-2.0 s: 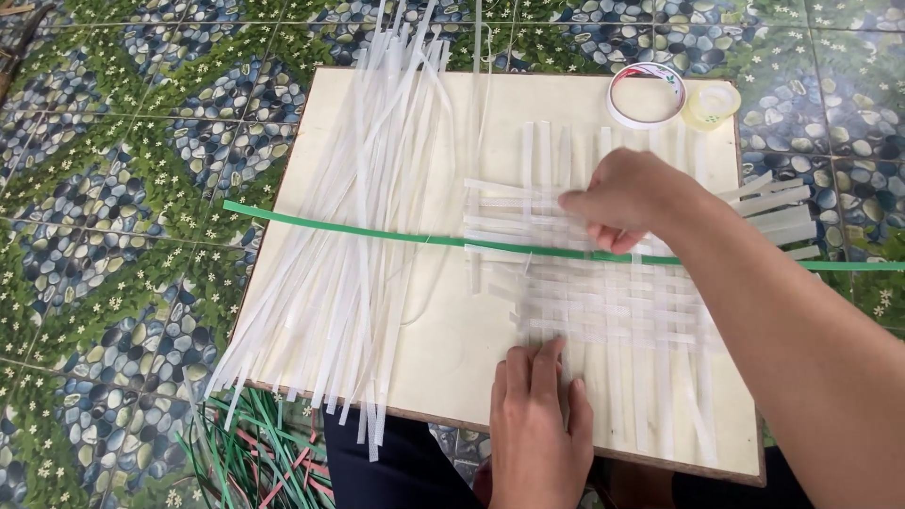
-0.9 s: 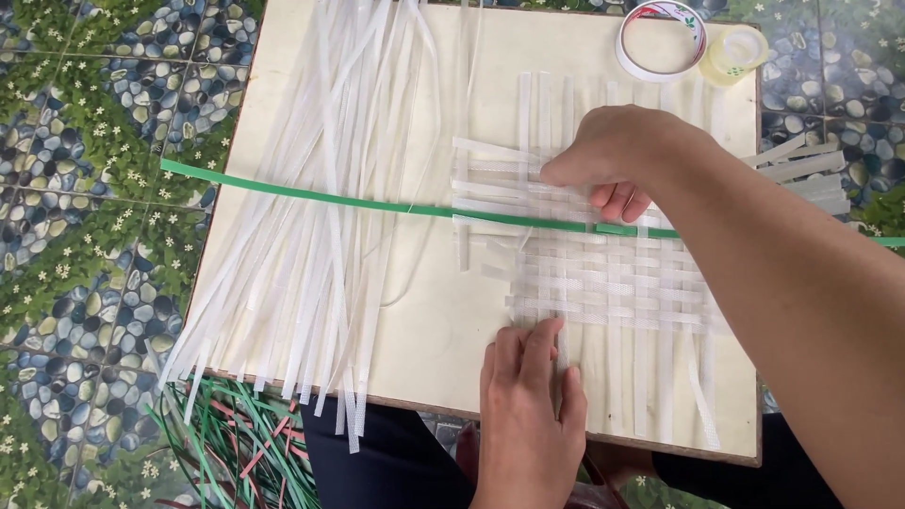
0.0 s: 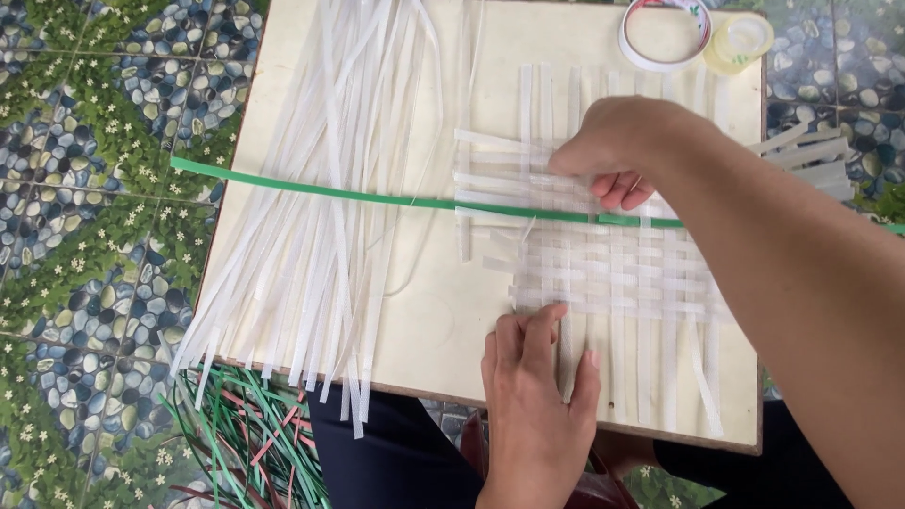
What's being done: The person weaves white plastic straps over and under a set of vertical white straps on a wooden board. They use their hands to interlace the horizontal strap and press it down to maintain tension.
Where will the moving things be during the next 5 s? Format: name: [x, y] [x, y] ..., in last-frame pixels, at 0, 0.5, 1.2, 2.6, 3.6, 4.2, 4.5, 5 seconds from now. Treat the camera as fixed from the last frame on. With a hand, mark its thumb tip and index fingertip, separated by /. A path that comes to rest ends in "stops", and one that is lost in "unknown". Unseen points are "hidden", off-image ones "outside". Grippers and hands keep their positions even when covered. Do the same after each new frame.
right hand: [572, 169]/[588, 188] [573, 174]/[588, 180] [578, 176]/[598, 187] [563, 194]/[603, 197] [581, 193]/[607, 183] [582, 170]/[603, 195] [576, 180]/[597, 190] [572, 177]/[588, 177]

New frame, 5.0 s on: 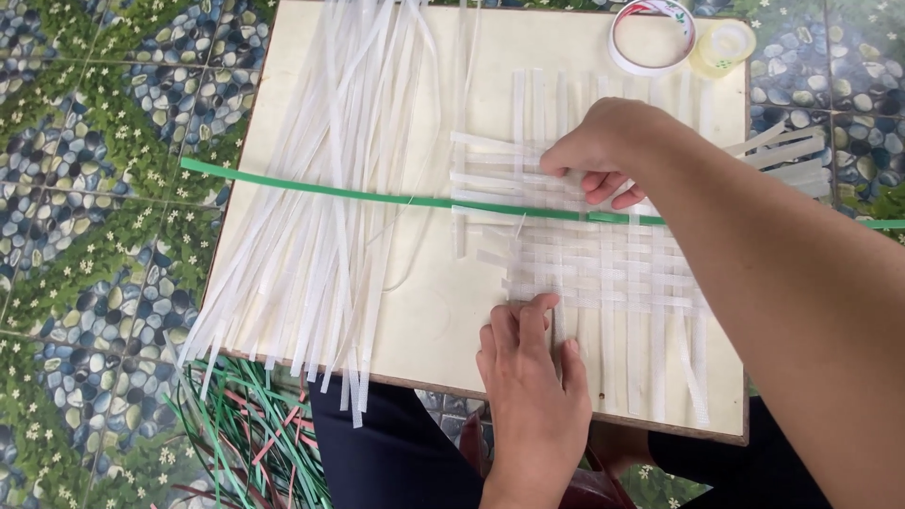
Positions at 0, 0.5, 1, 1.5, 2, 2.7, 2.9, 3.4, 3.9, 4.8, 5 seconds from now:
left hand: [566, 345]/[556, 300] [564, 346]/[559, 301] [566, 350]/[558, 310] [611, 326]/[556, 273] [596, 283]/[543, 245] [593, 273]/[546, 255] [597, 269]/[547, 255] [597, 265]/[541, 251] [612, 272]/[560, 242] [520, 334]/[517, 330] [550, 329]/[533, 309]
right hand: [561, 174]/[576, 174] [563, 175]/[574, 173] [578, 177]/[581, 180] [580, 174]/[585, 185] [576, 181]/[581, 179] [578, 184]/[581, 189] [576, 185]/[582, 188] [574, 181]/[576, 189] [547, 145]/[586, 168] [533, 153]/[582, 180] [535, 140]/[583, 181]

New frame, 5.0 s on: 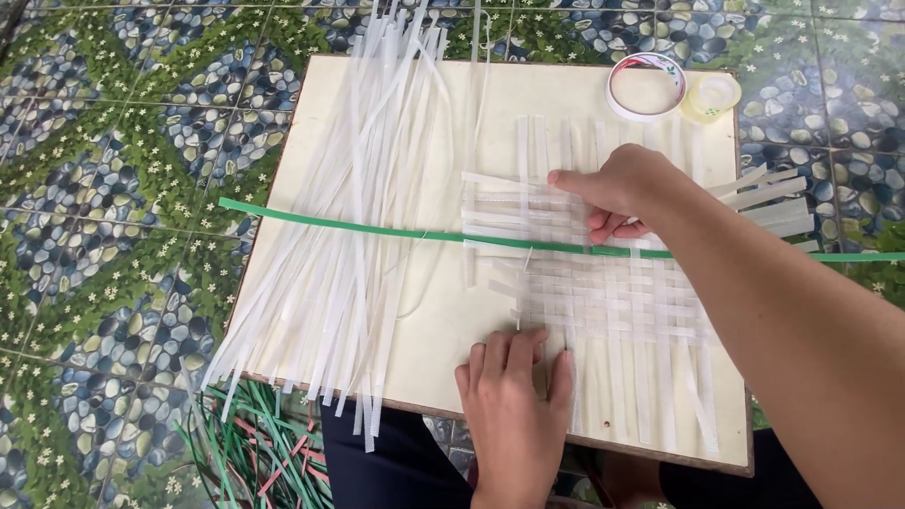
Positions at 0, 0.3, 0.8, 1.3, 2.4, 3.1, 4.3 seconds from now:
left hand: [564, 357]/[547, 338] [552, 356]/[546, 336] [552, 356]/[545, 336] [550, 354]/[547, 338] [549, 355]/[541, 354] [547, 357]/[543, 351] [533, 353]/[530, 331]
right hand: [547, 180]/[593, 218] [532, 192]/[593, 221] [547, 193]/[588, 206] [538, 189]/[590, 210] [533, 186]/[591, 215] [541, 189]/[597, 222] [519, 177]/[590, 212]

